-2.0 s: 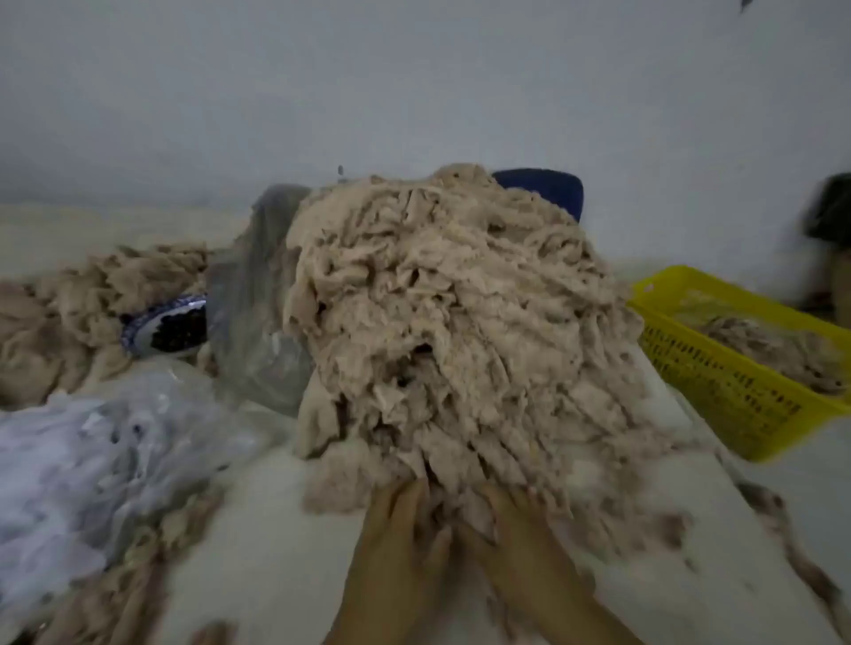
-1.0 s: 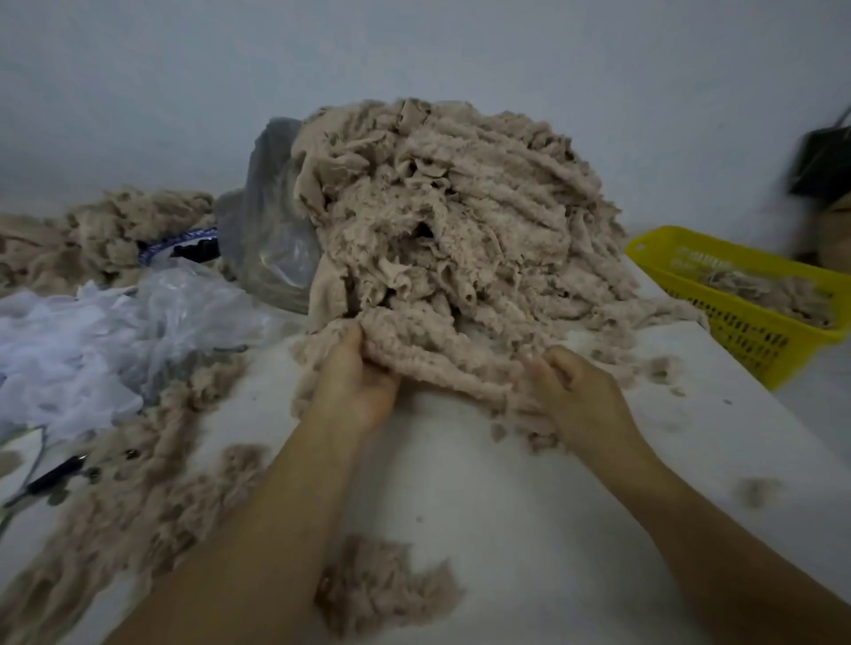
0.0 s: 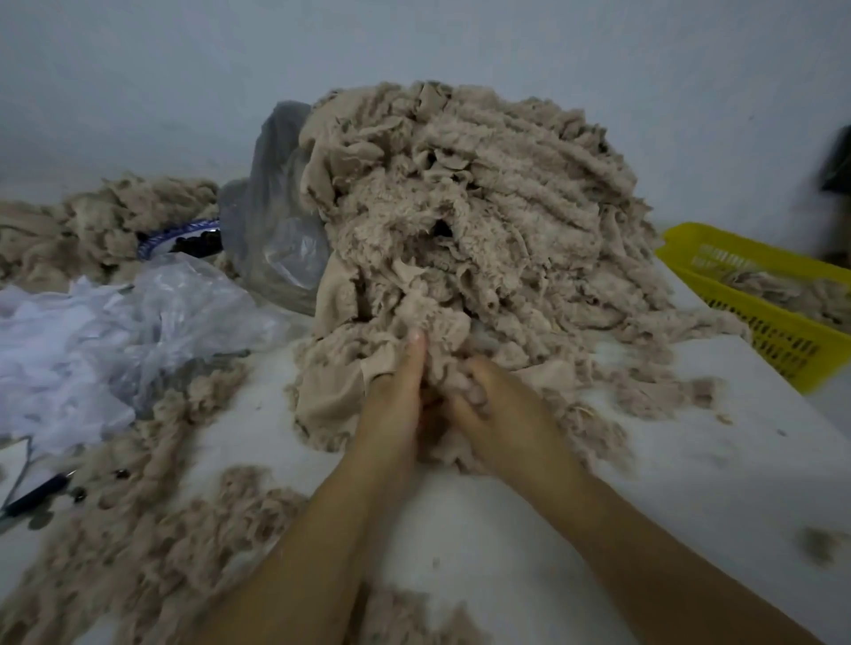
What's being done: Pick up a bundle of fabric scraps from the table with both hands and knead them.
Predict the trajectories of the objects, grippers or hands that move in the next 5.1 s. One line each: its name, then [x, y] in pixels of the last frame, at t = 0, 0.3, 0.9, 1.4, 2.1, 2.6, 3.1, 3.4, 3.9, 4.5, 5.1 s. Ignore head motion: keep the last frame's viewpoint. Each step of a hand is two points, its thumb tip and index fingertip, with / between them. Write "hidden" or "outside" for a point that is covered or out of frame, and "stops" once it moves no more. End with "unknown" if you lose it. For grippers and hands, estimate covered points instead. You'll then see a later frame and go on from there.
beige furry fabric scrap: [441, 372] [461, 339] [400, 332] [443, 350] [485, 375] [359, 360] [463, 372] [466, 382] [479, 417] [466, 385] [472, 390]
left hand: [423, 324]/[464, 351] [305, 326]/[337, 313] [355, 312]/[383, 298] [351, 312]/[386, 292] [504, 383]/[496, 404] [337, 305]/[353, 312] [485, 414]/[484, 371] [423, 336]/[432, 330] [504, 368]/[511, 372] [454, 348]/[462, 350] [502, 423]/[509, 398]
right hand: [439, 389]/[451, 386] [606, 330]/[603, 355] [578, 324]/[597, 288] [532, 370]/[532, 374] [539, 380]/[517, 349] [539, 348]/[539, 331] [474, 371]/[475, 358] [511, 354]/[501, 392] [493, 347]/[454, 325] [607, 304]/[563, 353] [493, 351]/[487, 368]

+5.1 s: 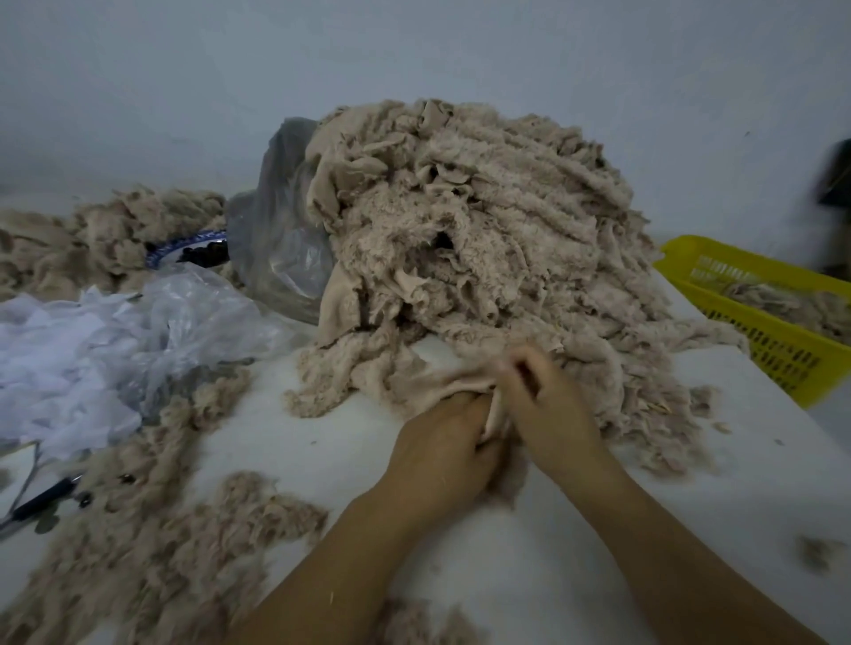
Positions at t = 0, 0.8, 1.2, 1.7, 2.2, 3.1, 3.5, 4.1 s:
beige furry fabric scrap: [472, 396] [518, 433] [479, 423] [513, 448] [498, 412] [407, 397] [497, 390] [428, 382]
left hand: [501, 428]/[508, 404] [494, 371]/[512, 402] [398, 341]/[418, 338] [384, 361]/[366, 342] [470, 368]/[441, 412] [371, 329]/[374, 326] [481, 373]/[480, 381] [395, 327]/[429, 320]
right hand: [492, 357]/[487, 374] [563, 321]/[538, 323] [543, 330]/[531, 345] [564, 323]/[551, 350] [583, 317]/[567, 333] [470, 407]/[473, 427] [529, 348]/[503, 348] [534, 335]/[489, 391]

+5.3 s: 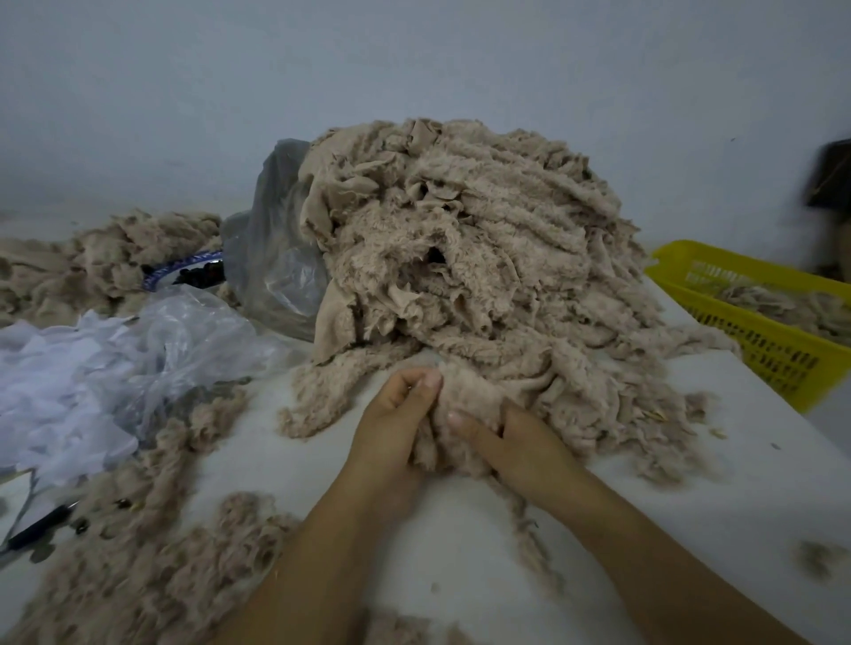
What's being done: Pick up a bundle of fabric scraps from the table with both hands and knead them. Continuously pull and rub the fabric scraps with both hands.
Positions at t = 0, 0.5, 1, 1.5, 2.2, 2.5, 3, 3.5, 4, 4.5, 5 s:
beige furry fabric scrap: [463, 415] [442, 412] [465, 404] [428, 377] [475, 409] [421, 366] [481, 391] [742, 369] hidden hidden hidden
beige fabric piece with smooth backing: [332, 388] [332, 388] [332, 388] [332, 388] [332, 388] [332, 388] [332, 388] [382, 388] [492, 441] [463, 422] [628, 292]
left hand: [438, 375]/[445, 382] [422, 366]/[432, 336] [438, 381]/[452, 380] [385, 370]/[402, 352] [467, 392]/[469, 387] [400, 351]/[431, 353] [482, 423]/[472, 413] [379, 403]/[381, 417] [523, 434]/[521, 453] [456, 379]/[467, 388] [439, 369]/[468, 378]
right hand: [445, 410]/[436, 394] [463, 407]/[475, 436] [499, 379]/[509, 419] [483, 397]/[483, 411] [485, 383]/[459, 386] [482, 387]/[484, 415] [471, 392]/[472, 417] [587, 328]/[527, 347] [477, 406]/[478, 411] [510, 367]/[488, 367] [665, 293]/[616, 281]

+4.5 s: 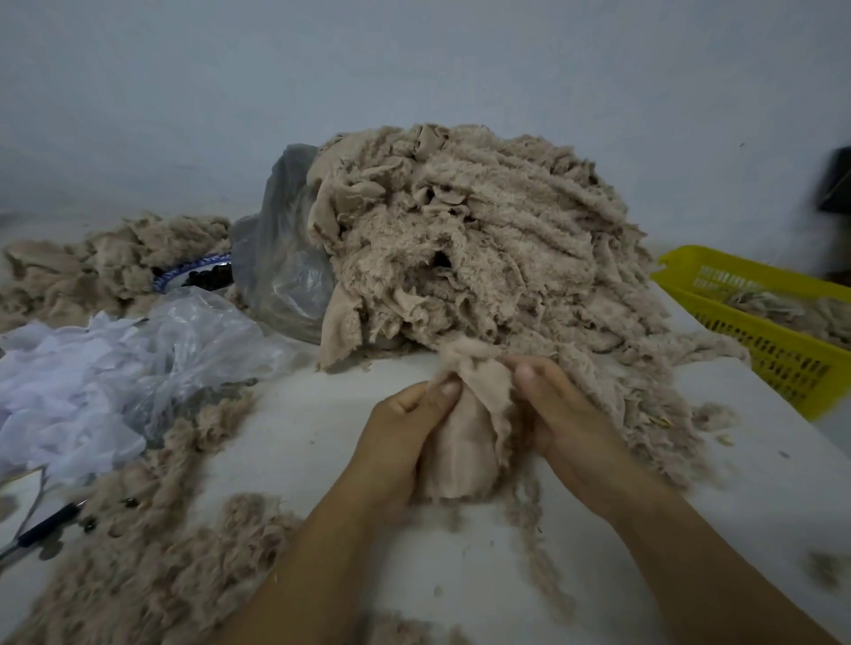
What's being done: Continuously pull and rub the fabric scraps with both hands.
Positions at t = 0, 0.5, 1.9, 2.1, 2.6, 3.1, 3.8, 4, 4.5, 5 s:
beige fabric piece with smooth backing: [468, 426] [633, 298] hidden hidden hidden hidden hidden hidden hidden hidden
beige furry fabric scrap: hidden hidden [445, 387] [416, 370] [448, 401] [424, 384] [428, 427] [456, 479] [444, 410] [474, 422]
left hand: [461, 383]/[472, 392] [444, 372]/[473, 381] [395, 361]/[439, 352] [351, 370]/[343, 373] [436, 397]/[462, 377] [396, 358]/[425, 349] [441, 371]/[478, 381] [495, 465]/[517, 448] [415, 360]/[455, 356] [505, 423]/[499, 429]
right hand: [515, 371]/[493, 372] [672, 299]/[622, 286] [475, 412]/[483, 418] [566, 371]/[562, 375] [469, 401]/[484, 433] [417, 455]/[447, 474] [455, 419]/[449, 374] [460, 440]/[444, 418] [491, 410]/[487, 414] [488, 408]/[478, 397]

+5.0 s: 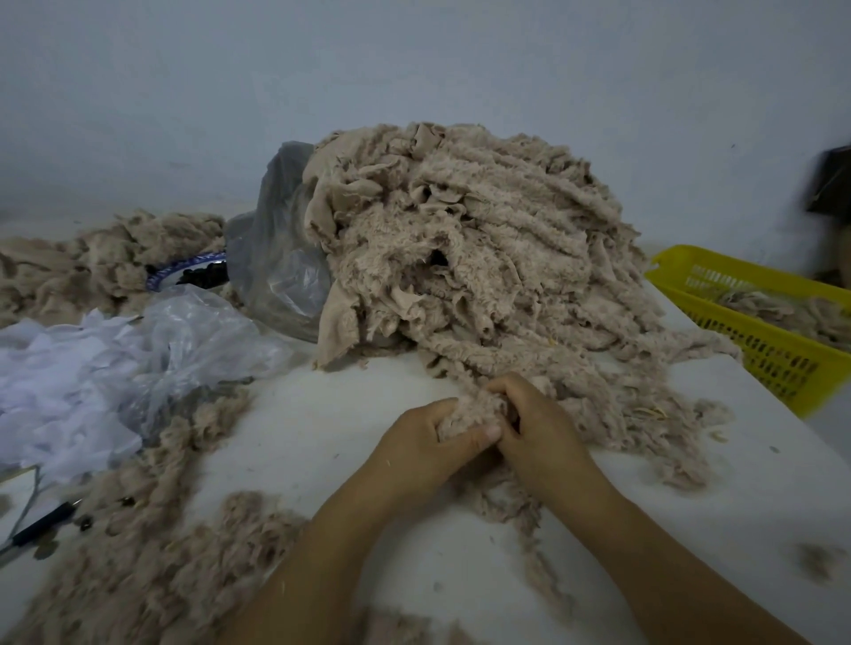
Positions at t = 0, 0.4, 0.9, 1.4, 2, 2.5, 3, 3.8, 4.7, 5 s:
beige furry fabric scrap: [472, 419] [465, 446] [449, 407] [454, 400] [436, 411] [458, 414] [793, 392] hidden hidden hidden
beige furry fabric scrap: hidden hidden hidden hidden hidden hidden [522, 407] [446, 403] [430, 374] [435, 386]
left hand: [503, 420]/[497, 426] [480, 439]/[465, 456] [434, 386]/[445, 388] [408, 370]/[427, 374] [416, 378]/[448, 383] [436, 373]/[481, 374] [525, 459]/[535, 435] [409, 366]/[415, 374] [345, 353]/[361, 346] [404, 356]/[445, 362]
right hand: [485, 405]/[475, 394] [493, 403]/[487, 423] [489, 385]/[482, 406] [546, 355]/[523, 413] [462, 421]/[448, 423] [448, 414]/[437, 400] [570, 345]/[558, 356] [478, 390]/[506, 416] [482, 407]/[524, 438] [462, 400]/[462, 356]

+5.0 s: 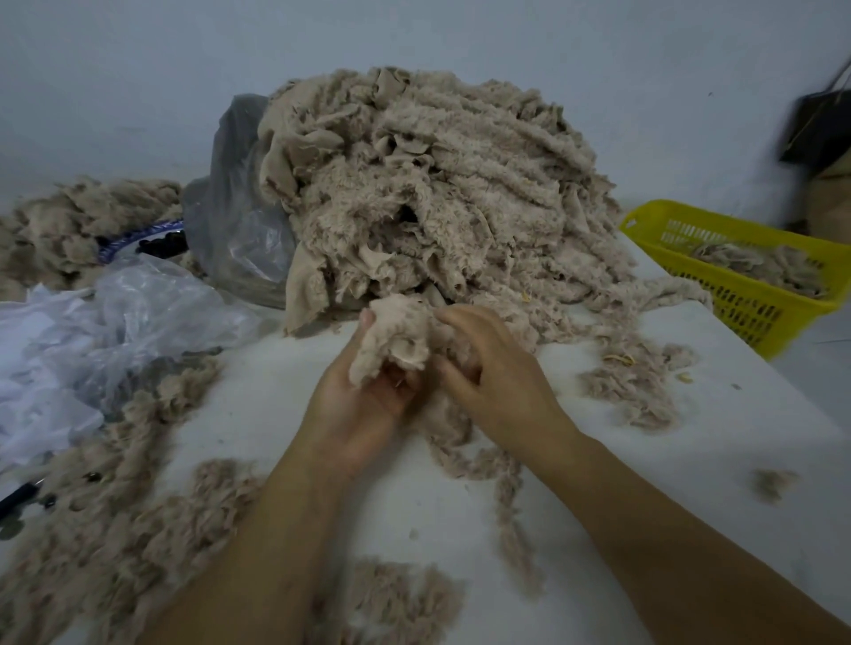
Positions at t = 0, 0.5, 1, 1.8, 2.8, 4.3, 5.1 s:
beige furry fabric scrap: [406, 343] [397, 338] [415, 353] [424, 347] [451, 369] [379, 361] [731, 300]
left hand: [372, 315]/[414, 318] [364, 308]/[407, 304] [368, 315]/[369, 323] [354, 315]/[346, 338] [425, 337]/[432, 346] [346, 310]/[374, 302] [463, 385]/[444, 340]
right hand: [434, 355]/[433, 312] [434, 362]/[441, 333] [492, 351]/[484, 323] [516, 358]/[506, 339] [551, 330]/[536, 324] [470, 317]/[485, 359] [488, 336]/[479, 302]

